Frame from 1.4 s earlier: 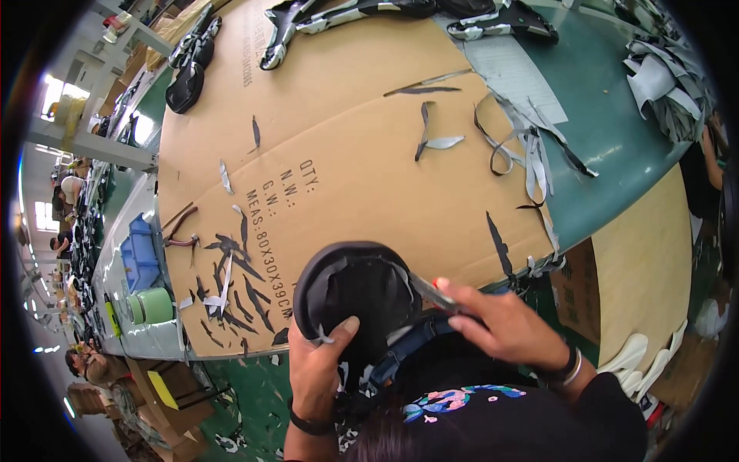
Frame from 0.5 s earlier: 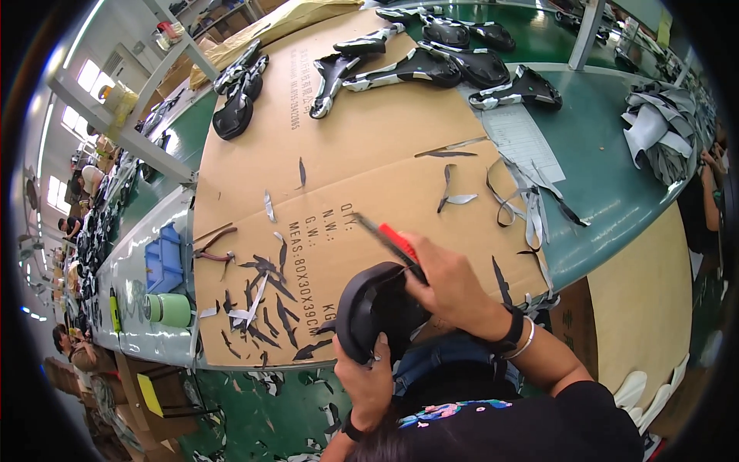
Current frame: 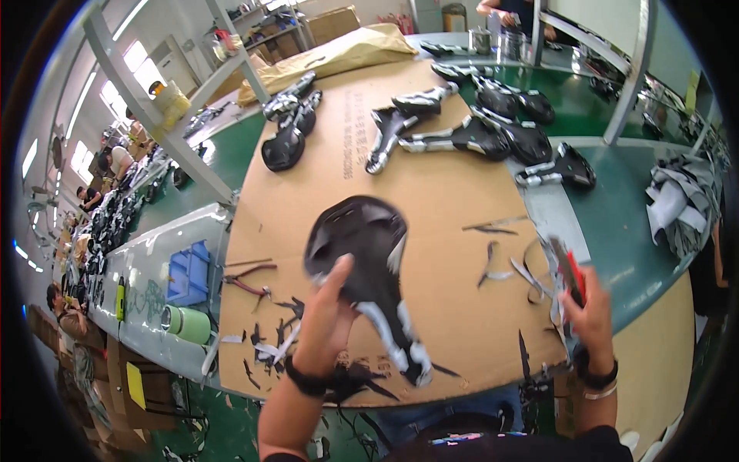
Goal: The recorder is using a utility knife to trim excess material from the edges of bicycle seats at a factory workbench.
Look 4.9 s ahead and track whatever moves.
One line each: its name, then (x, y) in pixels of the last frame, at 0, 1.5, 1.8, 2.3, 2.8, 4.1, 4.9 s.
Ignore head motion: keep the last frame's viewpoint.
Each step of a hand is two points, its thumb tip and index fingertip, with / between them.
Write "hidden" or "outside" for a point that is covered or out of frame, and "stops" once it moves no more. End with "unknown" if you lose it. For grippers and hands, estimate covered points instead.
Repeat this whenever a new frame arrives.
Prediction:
red utility knife: (570, 275) (490, 355) (505, 373) (492, 399) (480, 325) (504, 365) (480, 396)
black and white bicycle seat: (388, 131) (427, 363) (423, 374) (423, 373) (423, 368) (425, 357) (407, 373)
left hand: (345, 259)/(360, 252) (453, 391)/(454, 344) (459, 394)/(444, 351) (460, 392)/(442, 353) (461, 372)/(437, 344) (422, 306)/(418, 297) (411, 373)/(394, 361)
right hand: (564, 293)/(572, 275) (483, 375)/(487, 346) (505, 386)/(492, 361) (487, 424)/(494, 389) (480, 350)/(484, 313) (506, 386)/(508, 350) (472, 417)/(485, 376)

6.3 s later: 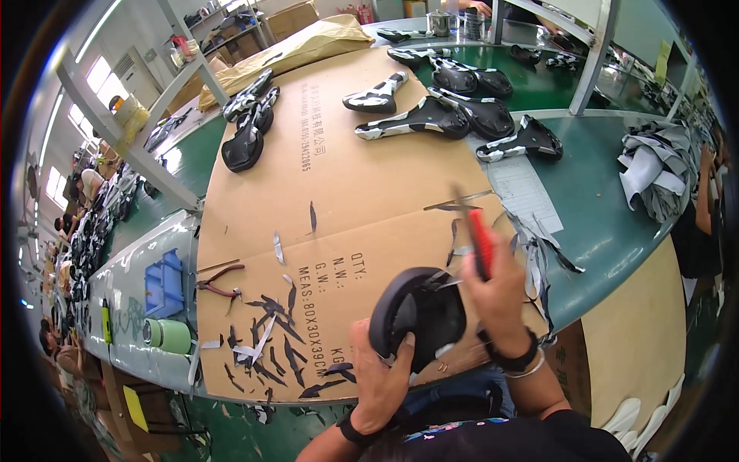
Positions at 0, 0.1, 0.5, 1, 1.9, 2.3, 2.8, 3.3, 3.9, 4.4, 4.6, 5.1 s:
red utility knife: (478, 237) (550, 210) (527, 261) (510, 303) (469, 317) (466, 319) (467, 323) (471, 348) (448, 289) (471, 315) (458, 333) (473, 370)
black and white bicycle seat: (418, 321) (403, 316) (304, 188) (197, 151) (197, 151) (197, 151) (197, 151) (197, 151) (197, 151) (197, 151) (197, 151) hidden
black and white bicycle seat: (427, 119) (427, 119) (427, 119) (426, 120) (398, 339) (400, 346) (399, 349) (397, 352) (395, 360) (395, 357) stops
left hand: (410, 335)/(384, 319) (391, 325)/(369, 304) (265, 163)/(284, 162) (417, 151)/(405, 117) (428, 342)/(401, 301) (434, 353)/(414, 316) (433, 354)/(411, 318) (434, 355)/(410, 318) (426, 348)/(395, 316) (426, 329)/(420, 324) (427, 328)/(420, 323) (413, 317)/(404, 309)
right hand: (471, 253)/(481, 227) (533, 230)/(544, 210) (508, 286)/(517, 264) (487, 316)/(495, 301) (474, 339)/(467, 300) (484, 327)/(451, 319) (484, 329)/(451, 325) (489, 376)/(467, 345) (456, 316)/(451, 279) (477, 336)/(472, 298) (475, 356)/(457, 324) (475, 393)/(477, 353)

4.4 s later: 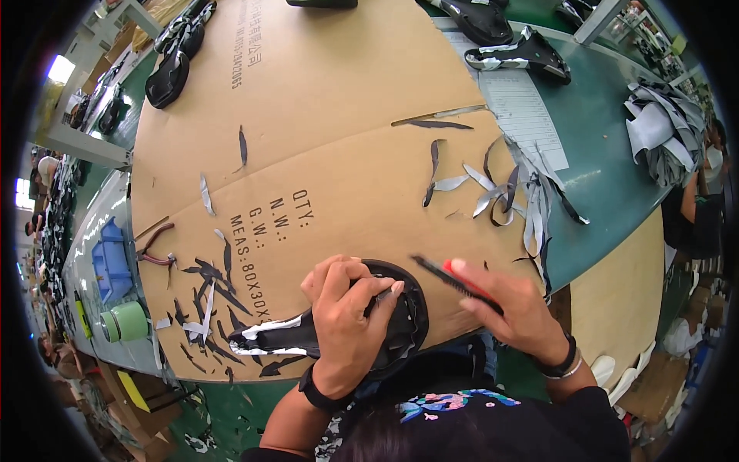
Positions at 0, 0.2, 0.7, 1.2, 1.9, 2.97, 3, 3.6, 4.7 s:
red utility knife: (457, 278) (438, 294) (457, 340) (416, 324) (420, 297) (477, 258) (477, 259) (459, 262) (447, 327)
black and white bicycle seat: (360, 322) (361, 321) (360, 318) (336, 320) (365, 321) (119, 104) (119, 104) (119, 104) hidden
black and white bicycle seat: (323, 2) (323, 2) (323, 2) (323, 2) (323, 2) outside outside (324, 265) (344, 311)
left hand: (396, 291)/(389, 286) (398, 289)/(388, 286) (378, 285)/(364, 273) (332, 334)/(323, 308) (370, 370)/(338, 368) (324, 4)/(319, 15) (328, 4)/(325, 15) (354, 334)/(363, 318) (394, 313)/(367, 263)
right hand: (463, 304)/(459, 256) (458, 322)/(437, 285) (458, 367)/(461, 319) (423, 353)/(419, 307) (411, 333)/(423, 272) (459, 282)/(467, 265) (455, 287)/(463, 267) (450, 281)/(450, 255) (449, 355)/(453, 309)

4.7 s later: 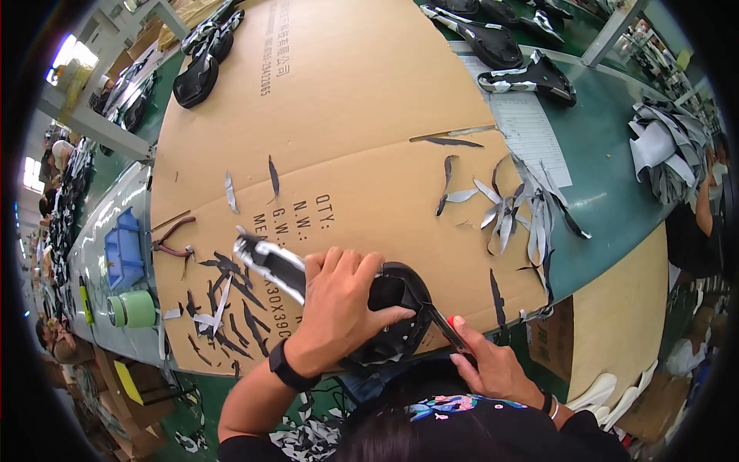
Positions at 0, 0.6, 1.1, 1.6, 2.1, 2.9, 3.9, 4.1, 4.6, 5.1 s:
red utility knife: (453, 333) (452, 241) (453, 299) (468, 350) (430, 317) (415, 305) (512, 245) (512, 263) (556, 263) (445, 305)
black and white bicycle seat: (358, 310) (371, 342) (392, 319) (391, 322) (361, 321) (397, 437) hidden hidden hidden hidden
black and white bicycle seat: (536, 77) (536, 77) (536, 77) (536, 77) (536, 77) (536, 77) (536, 77) (536, 77) (506, 152) (362, 316)
left hand: (403, 316)/(382, 268) (396, 307)/(355, 279) (412, 297)/(408, 292) (390, 284)/(383, 282) (339, 315)/(335, 302) (367, 373)/(336, 361) (323, 41)/(328, 50) (497, 95)/(483, 74) (405, 163)/(431, 127) (376, 330)/(358, 270)
right hand: (453, 360)/(459, 314) (445, 276)/(450, 239) (468, 319)/(454, 282) (467, 375)/(471, 329) (437, 343)/(431, 297) (417, 332)/(435, 283) (494, 267)/(511, 238) (499, 281)/(513, 257) (541, 275)/(549, 256) (442, 327)/(445, 289)

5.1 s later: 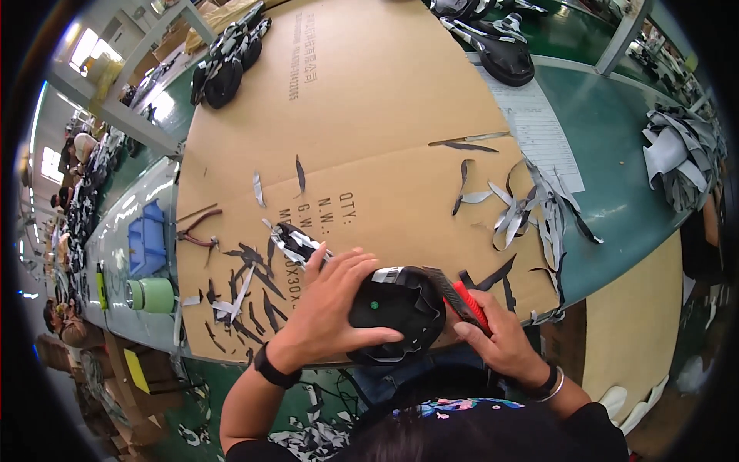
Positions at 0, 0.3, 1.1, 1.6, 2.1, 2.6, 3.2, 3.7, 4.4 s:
red utility knife: (461, 303) (475, 294) (482, 338) (449, 249) (472, 288) (470, 306) (462, 299) (454, 345) (477, 250)
black and white bicycle seat: (379, 305) (370, 312) (373, 316) (397, 314) (411, 299) (408, 295) (380, 288) (383, 322) (394, 338)
left hand: (392, 323)/(378, 264) (425, 328)/(396, 279) (422, 328)/(386, 287) (415, 295)/(391, 263) (421, 296)/(426, 284) (417, 286)/(416, 275) (366, 308)/(362, 283) (378, 336)/(361, 316) (384, 352)/(367, 333)
right hand: (456, 324)/(461, 287) (488, 308)/(452, 289) (476, 356)/(484, 312) (436, 290)/(441, 246) (489, 313)/(472, 275) (483, 335)/(470, 290) (469, 319)/(456, 274) (452, 371)/(459, 323) (470, 270)/(487, 220)

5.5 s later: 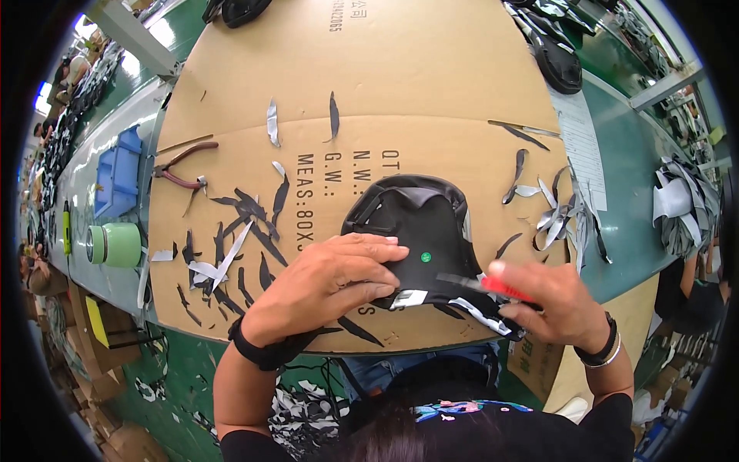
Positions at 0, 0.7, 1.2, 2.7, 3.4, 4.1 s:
red utility knife: (494, 286) (476, 290) (540, 275) (548, 241) (555, 256) (516, 268)
black and white bicycle seat: (557, 62) (557, 62) (557, 62) (557, 62) (534, 113) (415, 274)
left hand: (387, 299)/(391, 285) (387, 274)/(394, 268) (401, 263)/(390, 249) outside/(425, 2) (507, 110)/(504, 91) (454, 289)/(436, 213)
right hand: (500, 310)/(491, 267) (498, 301)/(448, 295) (519, 309)/(523, 263) (535, 252)/(542, 240) (546, 265)/(549, 249) (517, 282)/(503, 256)

